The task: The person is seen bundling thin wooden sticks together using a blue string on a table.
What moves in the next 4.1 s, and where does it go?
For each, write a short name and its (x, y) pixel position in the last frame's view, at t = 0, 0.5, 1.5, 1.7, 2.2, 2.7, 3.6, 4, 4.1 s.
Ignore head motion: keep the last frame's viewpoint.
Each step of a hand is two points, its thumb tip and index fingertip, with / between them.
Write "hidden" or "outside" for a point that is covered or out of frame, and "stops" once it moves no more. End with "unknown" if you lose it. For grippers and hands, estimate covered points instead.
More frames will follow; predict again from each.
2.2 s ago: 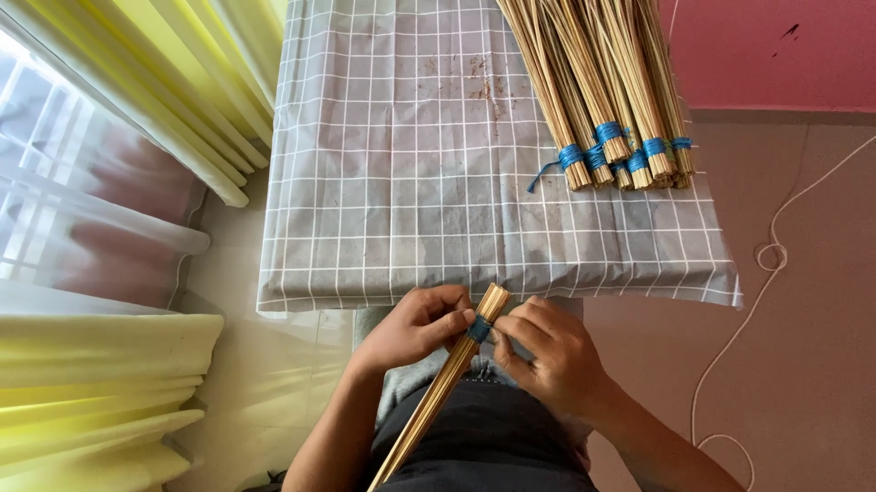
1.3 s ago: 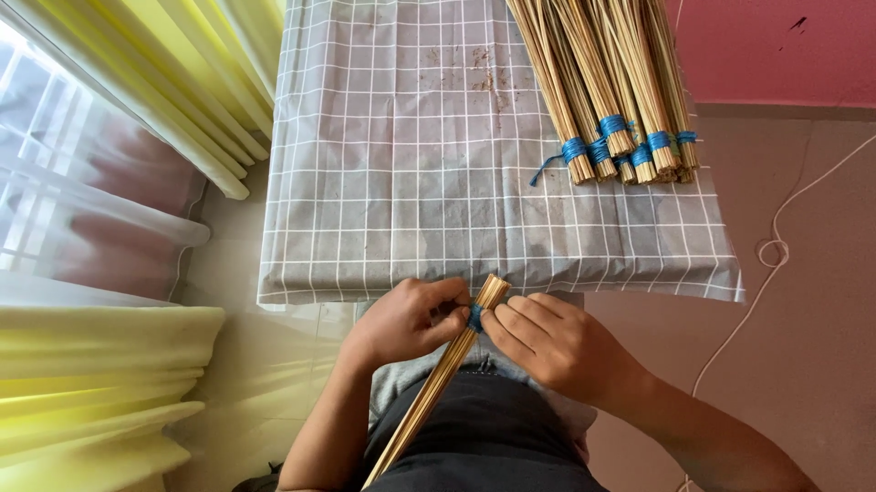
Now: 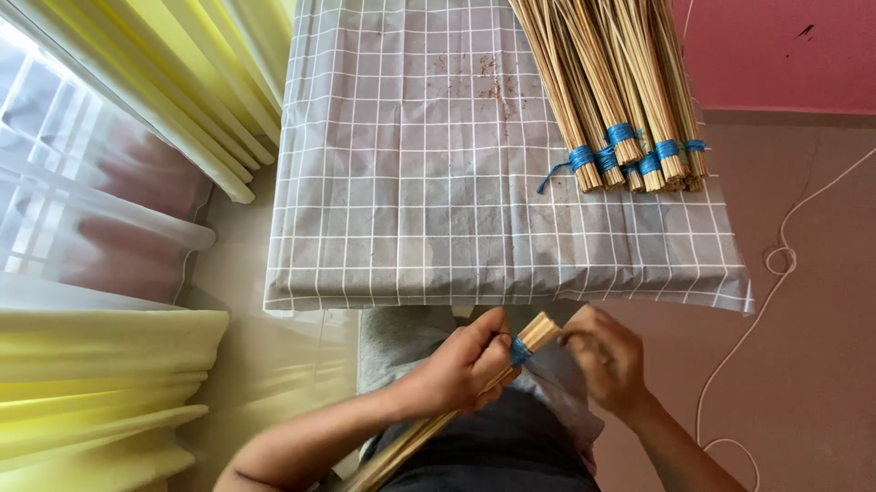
bundle of thin wooden sticks tied with blue string: (418, 435) (409, 321) (551, 200) (504, 260) (524, 261) (575, 238) (602, 195) (615, 241) (615, 236)
left hand: (515, 345)/(505, 353) (585, 431)/(577, 424) (318, 292)/(322, 281) (319, 293)/(324, 282) (318, 294)/(323, 283) (318, 295)/(324, 283) (412, 305)/(421, 311) (419, 301)/(414, 314) (419, 300)/(414, 315)
right hand: (566, 334)/(562, 348) (474, 354)/(456, 363) (579, 226)/(591, 214) (536, 273)/(545, 269) (553, 289)/(572, 299) (606, 275)/(624, 275) (646, 247)/(651, 257) (640, 265)/(641, 257) (645, 260)/(645, 260)

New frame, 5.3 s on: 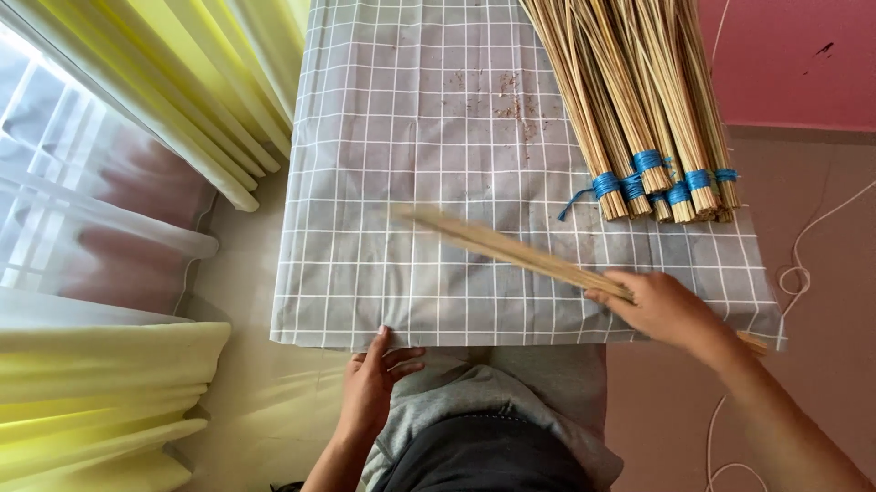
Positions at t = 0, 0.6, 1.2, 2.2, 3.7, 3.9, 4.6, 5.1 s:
bundle of thin wooden sticks tied with blue string: (572, 275) (608, 258) (552, 232) (393, 158) (417, 130) (431, 117) (461, 197) (440, 183)
left hand: (386, 329)/(399, 343) (386, 332)/(409, 349) (386, 364)/(397, 388) (332, 221)/(328, 188) (343, 131)/(344, 110) stops
right hand: (595, 301)/(594, 301) (628, 289)/(633, 298) (569, 265)/(578, 285) (378, 172)/(374, 188) (407, 130)/(400, 145) (423, 120)/(414, 134) (467, 206)/(460, 225) (440, 187)/(432, 205)

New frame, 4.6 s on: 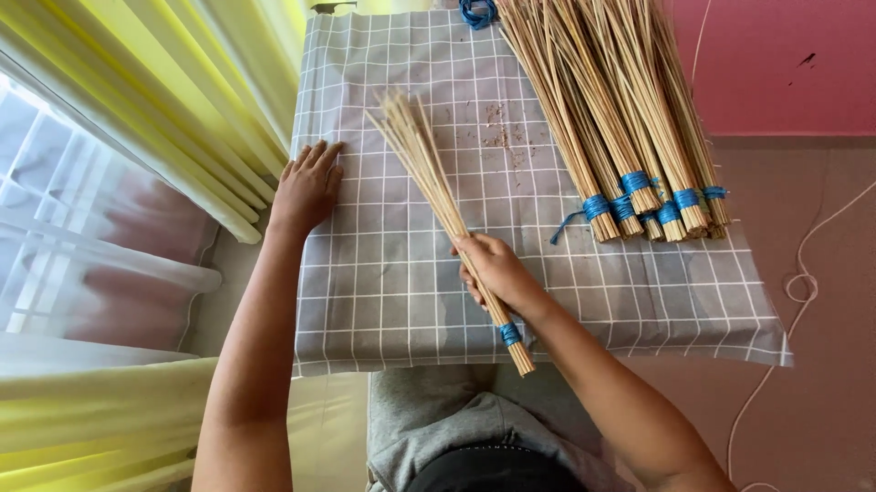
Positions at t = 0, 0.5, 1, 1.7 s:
bundle of thin wooden sticks tied with blue string: (453, 227) (432, 215) (487, 275) (613, 305)
left hand: (341, 169)/(340, 147) (342, 171)/(342, 148) (343, 170)/(342, 146) (386, 189)/(383, 170)
right hand: (459, 235)/(454, 254) (432, 218)/(426, 236) (508, 289)/(501, 305) (618, 353)/(630, 380)

